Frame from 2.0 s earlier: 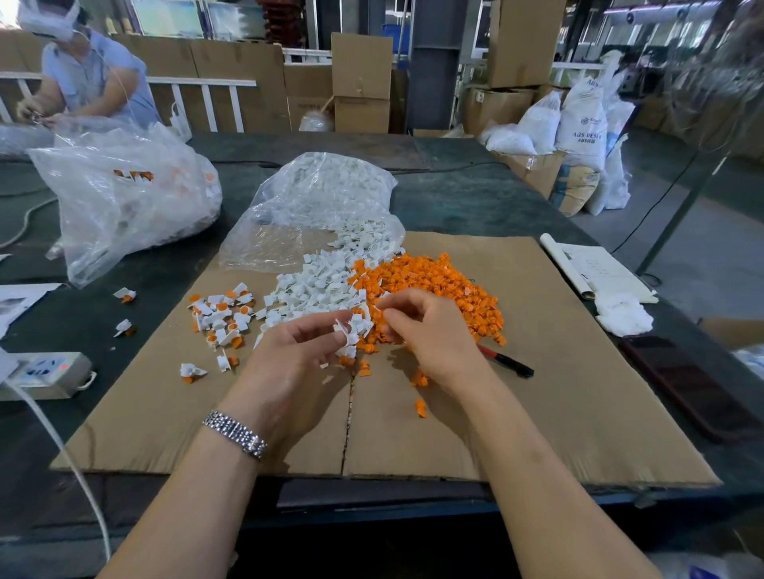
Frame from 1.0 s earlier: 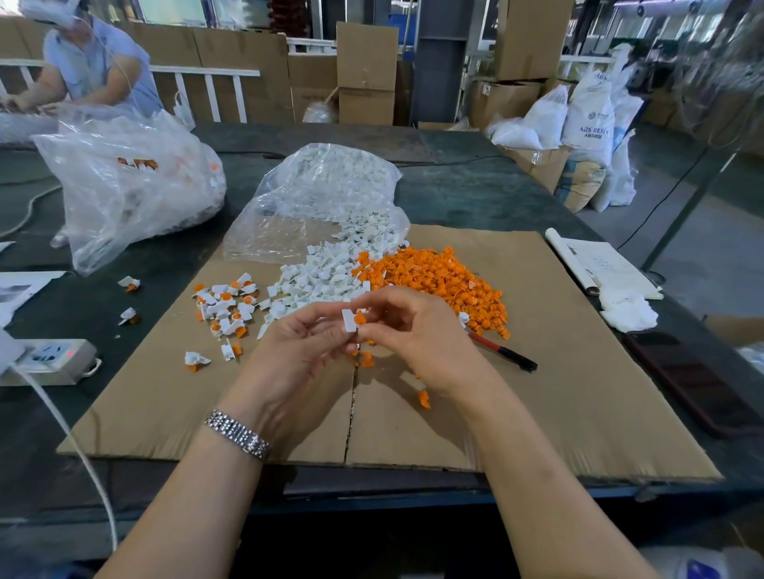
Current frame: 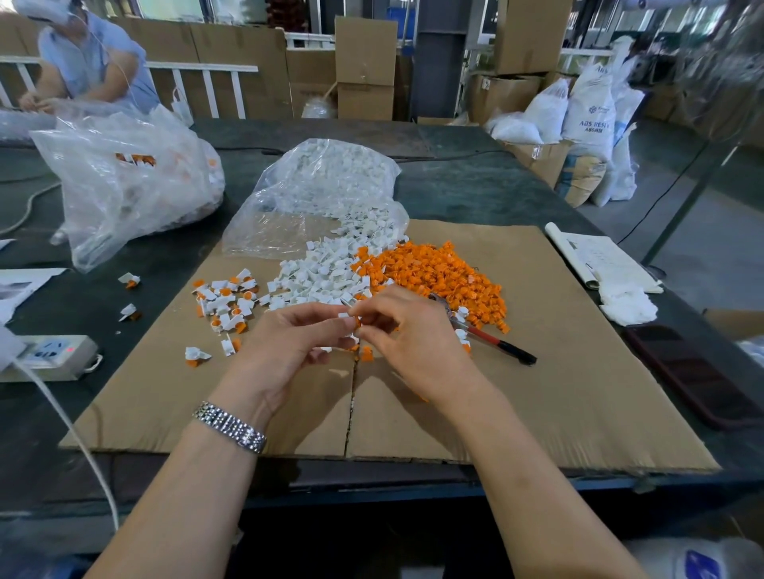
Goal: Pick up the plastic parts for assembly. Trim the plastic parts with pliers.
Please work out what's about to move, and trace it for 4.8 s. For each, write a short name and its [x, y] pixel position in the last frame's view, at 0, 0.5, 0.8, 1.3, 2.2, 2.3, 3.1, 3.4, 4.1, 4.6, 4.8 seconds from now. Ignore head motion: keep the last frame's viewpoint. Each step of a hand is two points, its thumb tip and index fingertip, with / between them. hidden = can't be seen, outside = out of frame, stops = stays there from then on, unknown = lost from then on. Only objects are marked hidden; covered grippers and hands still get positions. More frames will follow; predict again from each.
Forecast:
red and black handled pliers: [463, 326] [449, 326] [446, 303] [376, 333] [364, 316] [397, 315] [459, 327] stops
small white plastic part: [344, 316] [342, 309] [335, 300] [328, 287] [301, 287] [269, 296] hidden hidden hidden hidden hidden
small orange plastic part: [357, 320] [353, 314] [346, 305] [338, 292] [310, 292] [279, 300] hidden hidden hidden hidden hidden
small white plastic part: hidden hidden hidden hidden hidden hidden hidden [324, 323] [338, 314] stops
small orange plastic part: hidden hidden hidden hidden hidden hidden [348, 344] [347, 345] [347, 327] [346, 310] [347, 309]
left hand: [356, 322]/[353, 316] [350, 320]/[350, 310] [343, 309]/[344, 297] [334, 292]/[337, 283] [302, 292]/[306, 286] [267, 301]/[271, 292] [329, 328]/[332, 321] [314, 321]/[326, 312] [330, 312]/[343, 305] [332, 311]/[340, 305] [331, 306]/[343, 307]
right hand: [359, 326]/[353, 310] [434, 340]/[469, 323] [438, 311]/[448, 325] [353, 325]/[365, 355] [355, 310]/[376, 352] [384, 310]/[410, 324] [342, 343]/[353, 336] [354, 332]/[354, 331] [350, 304]/[341, 298] [350, 316]/[344, 299] [352, 313]/[346, 298]

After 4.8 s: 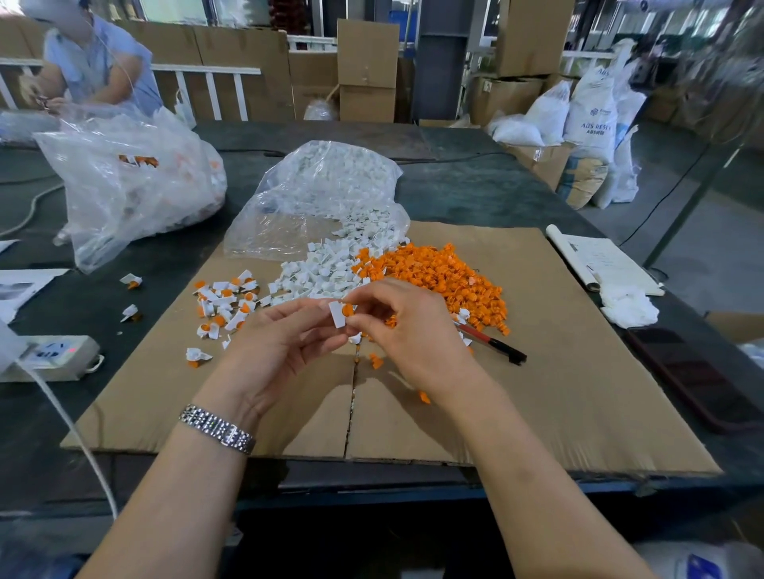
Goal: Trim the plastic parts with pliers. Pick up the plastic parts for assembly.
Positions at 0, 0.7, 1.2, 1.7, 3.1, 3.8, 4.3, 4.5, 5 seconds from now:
red and black handled pliers: [466, 330] [466, 330] [442, 328] [402, 324] [359, 328] [437, 320] [477, 336] stops
small white plastic part: [337, 314] [337, 309] [331, 309] [329, 292] [321, 296] hidden hidden hidden hidden
small orange plastic part: [347, 310] [347, 313] [340, 313] [339, 294] [330, 297] hidden hidden hidden hidden
left hand: [331, 307]/[344, 309] [345, 318]/[338, 315] [334, 319]/[331, 313] [338, 295]/[329, 292] [326, 303]/[322, 300] [248, 313]/[241, 298] [319, 324]/[313, 315] [325, 332]/[323, 329] [347, 332]/[347, 316]
right hand: [352, 315]/[346, 300] [351, 317]/[347, 299] [426, 340]/[460, 320] [389, 323]/[397, 346] [333, 324]/[351, 341] [420, 322]/[457, 308] [380, 334]/[402, 323] [361, 355]/[373, 348] [369, 315]/[364, 304]

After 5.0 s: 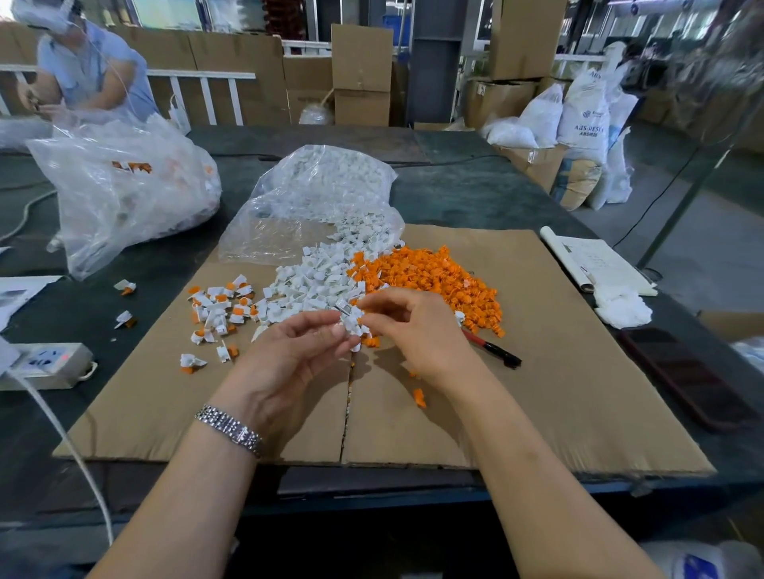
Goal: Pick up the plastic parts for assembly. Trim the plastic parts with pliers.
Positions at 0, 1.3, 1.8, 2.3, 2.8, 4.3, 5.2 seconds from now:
red and black handled pliers: [467, 335] [467, 335] [467, 335] [467, 335] [467, 335] [423, 301] [346, 341]
small white plastic part: [346, 319] [334, 313] [338, 317] [336, 314] [341, 313] [315, 301] [307, 299]
small orange plastic part: hidden [346, 311] [350, 313] [348, 318] [352, 322] [326, 303] [317, 300]
left hand: [341, 336]/[342, 320] [339, 328]/[343, 302] [344, 331]/[345, 306] [343, 324]/[342, 312] [350, 321]/[347, 309] [325, 304]/[319, 296] [312, 308]/[311, 303]
right hand: [363, 318]/[359, 307] [355, 324]/[347, 294] [351, 321]/[347, 301] [361, 315]/[355, 303] [357, 316]/[353, 310] [420, 308]/[422, 321] [322, 333]/[354, 364]

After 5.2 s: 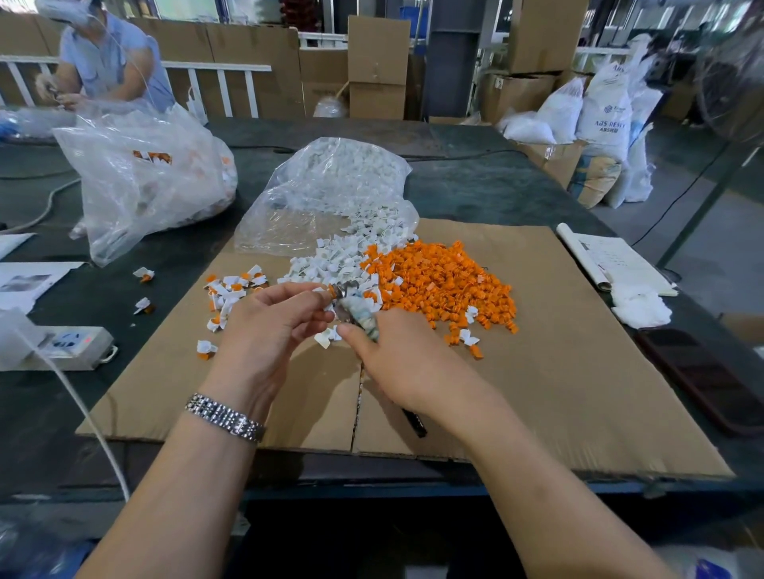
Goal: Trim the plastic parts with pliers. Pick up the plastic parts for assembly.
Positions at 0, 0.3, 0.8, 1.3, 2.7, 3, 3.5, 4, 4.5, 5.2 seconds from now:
red and black handled pliers: [369, 326] [375, 328] [456, 323] [485, 329] [485, 329] [485, 329] [485, 329] [485, 329] [485, 329] [459, 326]
small white plastic part: [322, 290] [331, 297] [273, 311] hidden hidden hidden hidden hidden hidden hidden
small white plastic part: hidden hidden hidden [320, 321] [350, 308] [352, 310] [353, 310] [351, 311] [358, 303] [346, 305]
left hand: [327, 299]/[326, 294] [329, 302]/[330, 300] [286, 304]/[287, 292] [324, 321]/[324, 311] [347, 325]/[357, 310] [351, 318]/[355, 302] [352, 323]/[363, 301] [351, 324]/[361, 302] [355, 305]/[364, 302] [354, 316]/[353, 308]
right hand: [336, 323]/[368, 355] [339, 321]/[375, 360] [435, 323]/[474, 312] [381, 333]/[392, 320] [365, 309]/[359, 304] [365, 306]/[365, 296] [367, 318]/[366, 304] [364, 321]/[364, 307] [368, 316]/[368, 302] [439, 339]/[479, 319]

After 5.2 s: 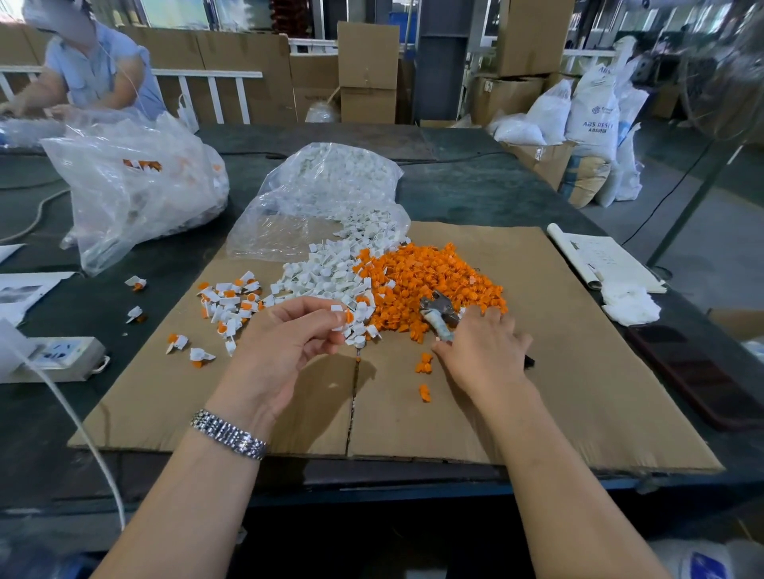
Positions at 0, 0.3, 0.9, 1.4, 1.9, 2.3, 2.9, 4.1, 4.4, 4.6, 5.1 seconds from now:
red and black handled pliers: [450, 327] [452, 313] [381, 331] [368, 324] [427, 307] [449, 321] [471, 327] stops
small white plastic part: [338, 309] [333, 305] [326, 285] [327, 291] [284, 292] hidden hidden hidden hidden hidden hidden
small orange plastic part: [349, 316] [344, 311] [336, 287] [337, 293] [293, 297] hidden hidden hidden hidden hidden hidden
small white plastic part: hidden hidden hidden hidden hidden hidden [325, 328] [347, 305] [351, 310] [342, 302] [346, 308]
left hand: [346, 320]/[345, 312] [341, 316]/[340, 310] [333, 290]/[332, 287] [330, 301]/[332, 297] [283, 291]/[285, 291] [324, 318]/[328, 311] [328, 328]/[332, 316] [345, 304]/[361, 300] [344, 315]/[360, 300] [343, 319]/[350, 310] [343, 322]/[358, 301]
right hand: [433, 340]/[472, 320] [448, 316]/[468, 313] [365, 334]/[371, 349] [340, 317]/[364, 352] [410, 307]/[435, 308] [429, 325]/[467, 313] [435, 348]/[435, 348] [365, 304]/[367, 305] [362, 310]/[369, 312] [355, 319]/[364, 296] [360, 317]/[358, 295]

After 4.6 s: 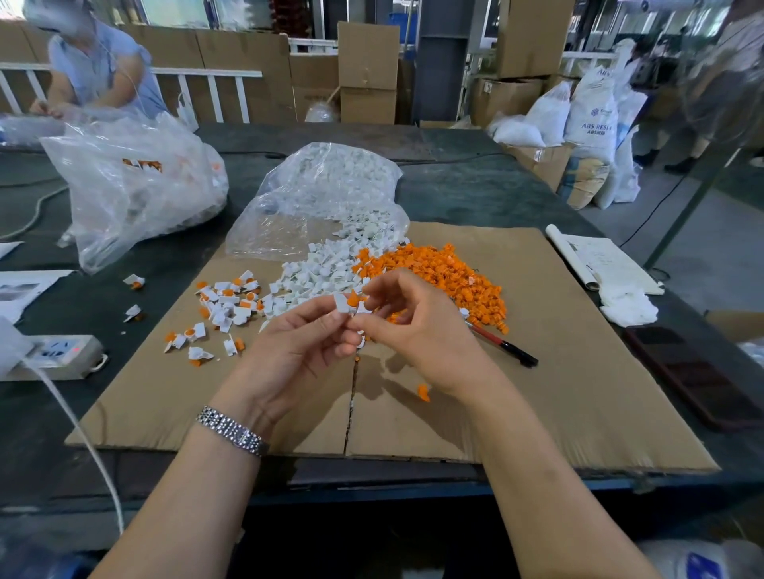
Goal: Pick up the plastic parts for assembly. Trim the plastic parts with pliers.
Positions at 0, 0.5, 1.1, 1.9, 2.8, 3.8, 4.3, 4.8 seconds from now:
red and black handled pliers: [475, 330] [475, 330] [475, 330] [452, 322] [371, 335] [458, 323] [448, 321] [448, 321]
small white plastic part: [341, 302] [345, 308] [351, 302] [336, 304] [322, 285] hidden hidden hidden
small orange plastic part: [353, 300] [356, 307] [361, 308] [345, 306] [331, 287] hidden hidden hidden
left hand: [342, 318]/[349, 310] [343, 321]/[358, 301] [359, 311]/[353, 307] [342, 308]/[335, 303] [328, 288]/[324, 288] [256, 306]/[247, 291] [376, 330]/[378, 316] [375, 333]/[363, 332]
right hand: [355, 319]/[363, 295] [359, 317]/[357, 295] [364, 318]/[362, 303] [443, 334]/[470, 322] [350, 326]/[351, 343] [440, 331]/[473, 317] [427, 365]/[443, 359] [405, 333]/[407, 320]

